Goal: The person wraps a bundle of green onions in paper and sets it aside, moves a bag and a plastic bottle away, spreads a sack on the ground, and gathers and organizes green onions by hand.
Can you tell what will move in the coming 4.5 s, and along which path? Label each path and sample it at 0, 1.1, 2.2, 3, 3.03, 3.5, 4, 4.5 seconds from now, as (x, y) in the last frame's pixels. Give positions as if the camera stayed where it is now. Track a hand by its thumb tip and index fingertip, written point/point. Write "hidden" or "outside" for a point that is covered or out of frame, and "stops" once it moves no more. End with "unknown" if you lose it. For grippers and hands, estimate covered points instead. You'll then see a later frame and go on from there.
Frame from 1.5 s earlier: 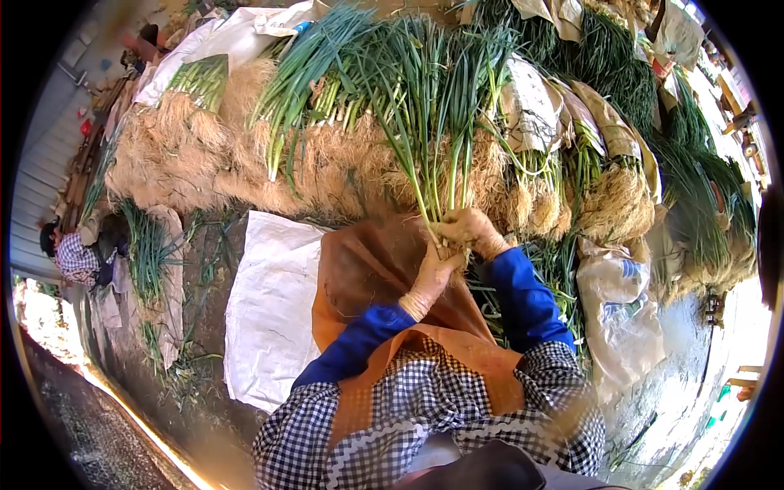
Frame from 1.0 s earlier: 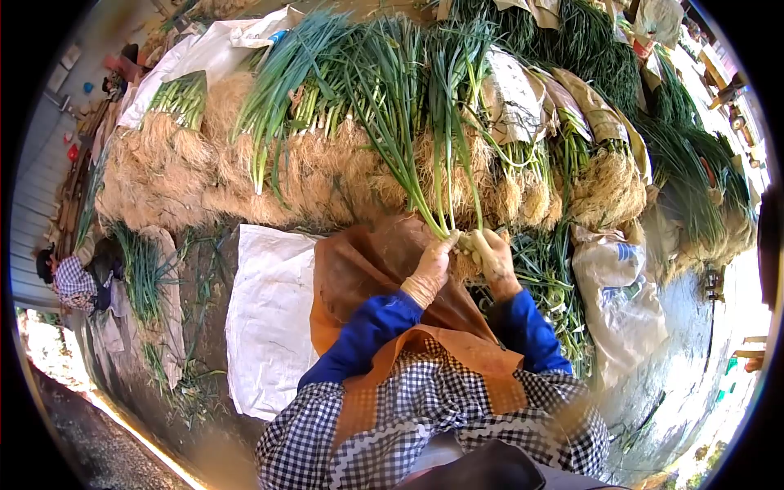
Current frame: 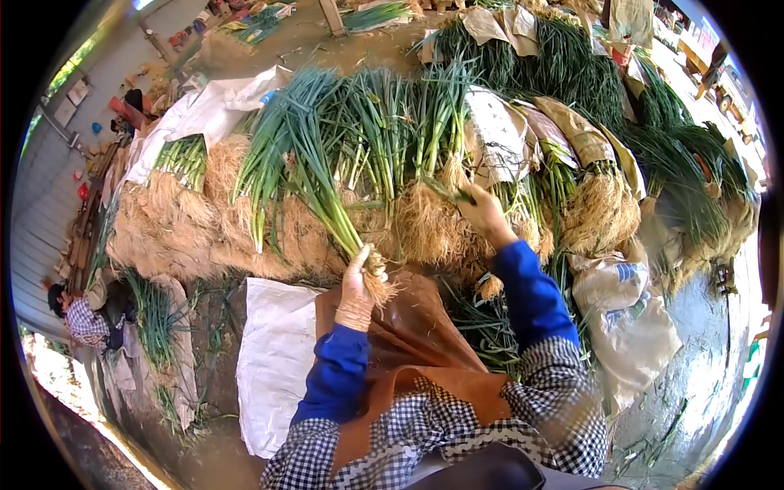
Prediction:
bunch of green onions: (333, 211) (418, 264) (421, 262) (425, 275) (426, 278) (412, 249) (321, 203) (396, 255)
left hand: (363, 246)/(369, 247) (473, 312)/(476, 303) (465, 307)/(473, 299) (468, 320)/(482, 321) (468, 323)/(480, 322) (437, 285)/(444, 286) (341, 251)/(348, 235) (466, 312)/(465, 299)
right hand: (457, 199)/(460, 197) (479, 259)/(491, 257) (526, 338)/(542, 338) (494, 290)/(485, 302) (485, 283)/(477, 291) (458, 226)/(458, 230) (431, 162)/(439, 164) (446, 284)/(455, 279)

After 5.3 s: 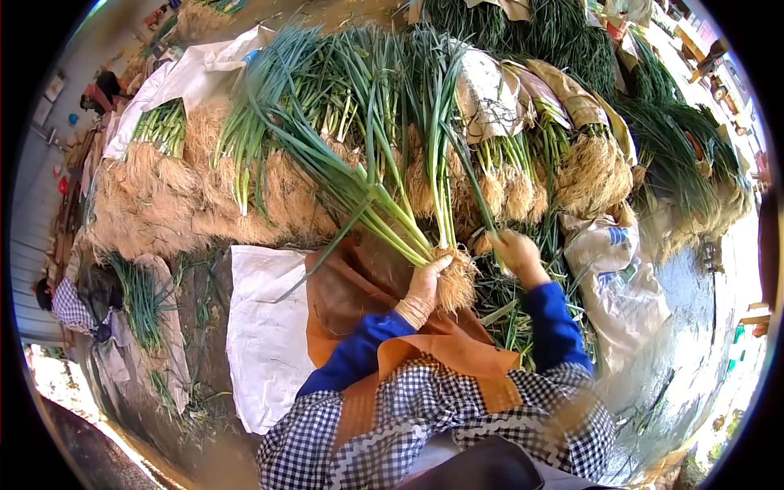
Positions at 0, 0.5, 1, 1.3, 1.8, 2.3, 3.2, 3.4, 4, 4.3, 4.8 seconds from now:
left hand: (448, 253)/(455, 249) (449, 258)/(454, 256) (436, 253)/(446, 254) (434, 253)/(446, 252) (442, 264)/(449, 255) (432, 261)/(442, 257) (427, 252)/(436, 244) (429, 254)/(439, 247) (432, 246)/(441, 243) (436, 256)/(443, 253) (454, 263)/(461, 257)
right hand: (492, 237)/(500, 242) (466, 194)/(463, 203) (470, 202)/(457, 205) (478, 291)/(476, 292) (431, 200)/(436, 196) (446, 204)/(429, 208) (450, 233)/(456, 239) (473, 303)/(475, 306) (464, 333)/(463, 333) (451, 233)/(446, 237) (456, 242)/(451, 240)

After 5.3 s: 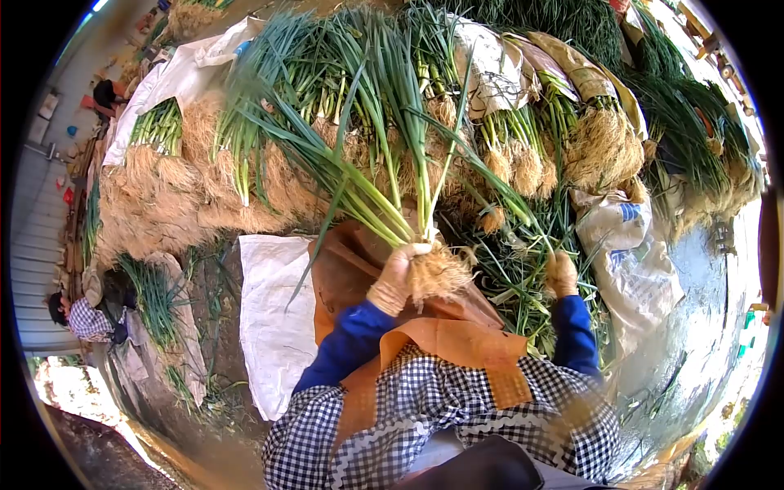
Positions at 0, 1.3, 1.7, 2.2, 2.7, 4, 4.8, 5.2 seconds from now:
bunch of green onions: (386, 196) (289, 213) (231, 206) (231, 217) (293, 206) (412, 185) (159, 242) (121, 342)
left hand: (421, 248)/(431, 240) (261, 303)/(295, 256) (206, 288)/(254, 244) (215, 281)/(244, 246) (278, 261)/(312, 231) (434, 232)/(445, 200) (106, 362)/(110, 280) (117, 391)/(113, 372)
right hand: (547, 252)/(552, 258) (431, 160)/(418, 153) (502, 252)/(500, 231) (492, 269)/(488, 271) (365, 304)/(362, 305) (540, 285)/(540, 270) (453, 253)/(452, 239) (414, 244)/(410, 231)

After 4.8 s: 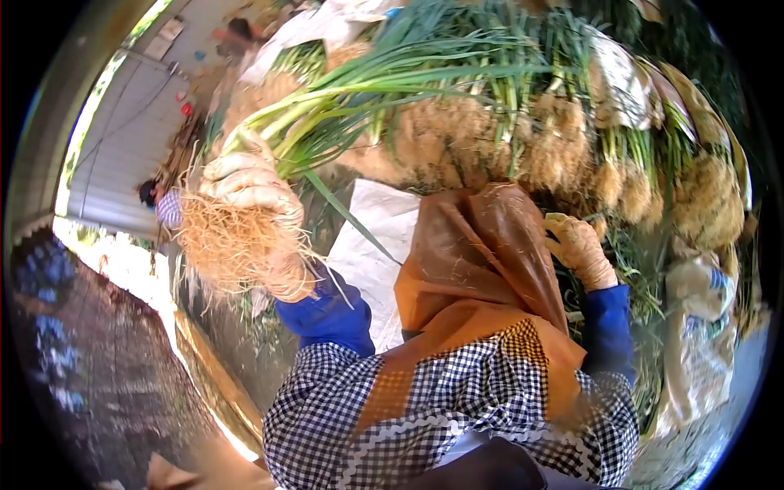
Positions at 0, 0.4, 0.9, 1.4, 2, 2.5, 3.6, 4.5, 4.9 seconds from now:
bunch of green onions: (294, 122) (209, 219) (343, 304) (363, 313) (347, 290) stops
bunch of green onions: hidden hidden hidden hidden (575, 143) (572, 143) (557, 158) (513, 134) (523, 156)
left hand: (202, 186)/(243, 125) (184, 255)/(190, 237) (379, 323)/(384, 319) (402, 341)/(402, 339) (557, 200)/(564, 191) (574, 222)/(579, 207) (551, 207)/(564, 206) (534, 182)/(531, 204) (555, 211)/(558, 212)
right hand: (550, 242)/(553, 228) (518, 221)/(517, 209) (573, 257)/(579, 252) (582, 126)/(587, 136) (575, 182)/(577, 181) (601, 313)/(611, 315) (599, 235)/(593, 240) (570, 116)/(587, 128) (559, 228)/(568, 225)

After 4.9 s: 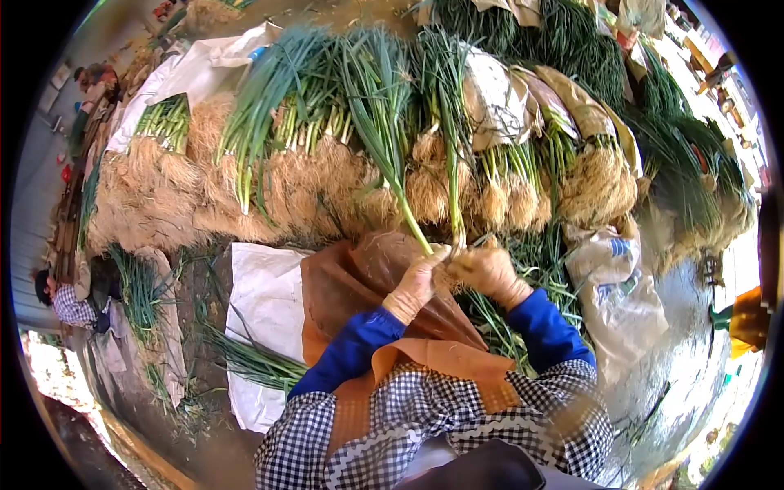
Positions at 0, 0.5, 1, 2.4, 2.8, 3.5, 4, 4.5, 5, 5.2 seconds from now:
bunch of green onions: (404, 202) (428, 211) (418, 186) (350, 141) (365, 166) (420, 190) (426, 186) (429, 184) (425, 194) (423, 193)
left hand: (445, 250)/(448, 249) (443, 268)/(447, 266) (444, 257)/(447, 251) (362, 204)/(370, 204) (385, 224)/(393, 215) (454, 260)/(456, 253) (452, 258)/(453, 252) (457, 260)/(459, 254) (450, 262)/(454, 257) (448, 257)/(453, 252)
right hand: (454, 266)/(462, 259) (459, 227)/(463, 236) (537, 305)/(538, 303) (446, 148)/(456, 149) (461, 161)/(465, 166) (457, 211)/(463, 218) (463, 213)/(460, 220) (487, 239)/(488, 224) (468, 267)/(469, 266) (506, 321)/(511, 317)

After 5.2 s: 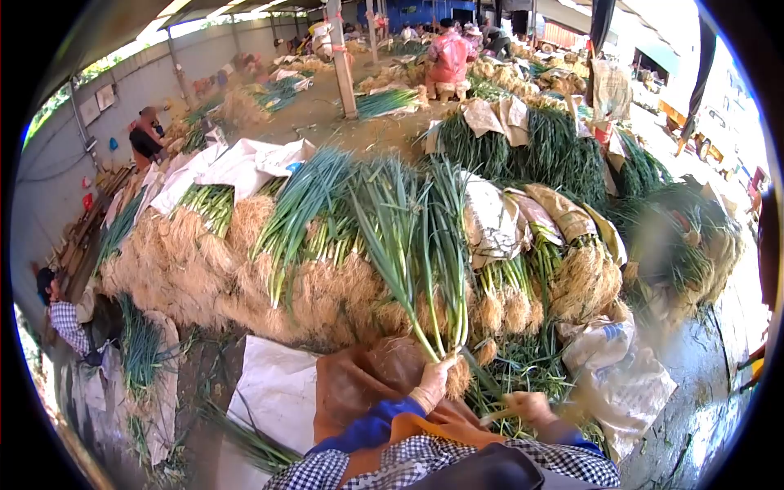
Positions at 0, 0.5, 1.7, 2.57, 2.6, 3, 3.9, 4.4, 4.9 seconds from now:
bunch of green onions: (431, 304) (427, 301) (424, 315) (407, 301) (407, 299) (412, 304) (414, 305) stops
left hand: (453, 356)/(457, 352) (448, 356)/(448, 354) (442, 359)/(450, 356) (433, 354)/(433, 349) (434, 353)/(432, 347) (420, 347)/(429, 344) (430, 348)/(433, 343) (437, 353)/(443, 346) (433, 350)/(437, 344)
right hand: (507, 407)/(512, 404) (450, 340)/(461, 345) (451, 305)/(429, 307) (427, 311)/(426, 301) (428, 309)/(428, 301) (506, 378)/(517, 391) (470, 350)/(470, 346) (428, 299)/(428, 305) (484, 380)/(487, 383)

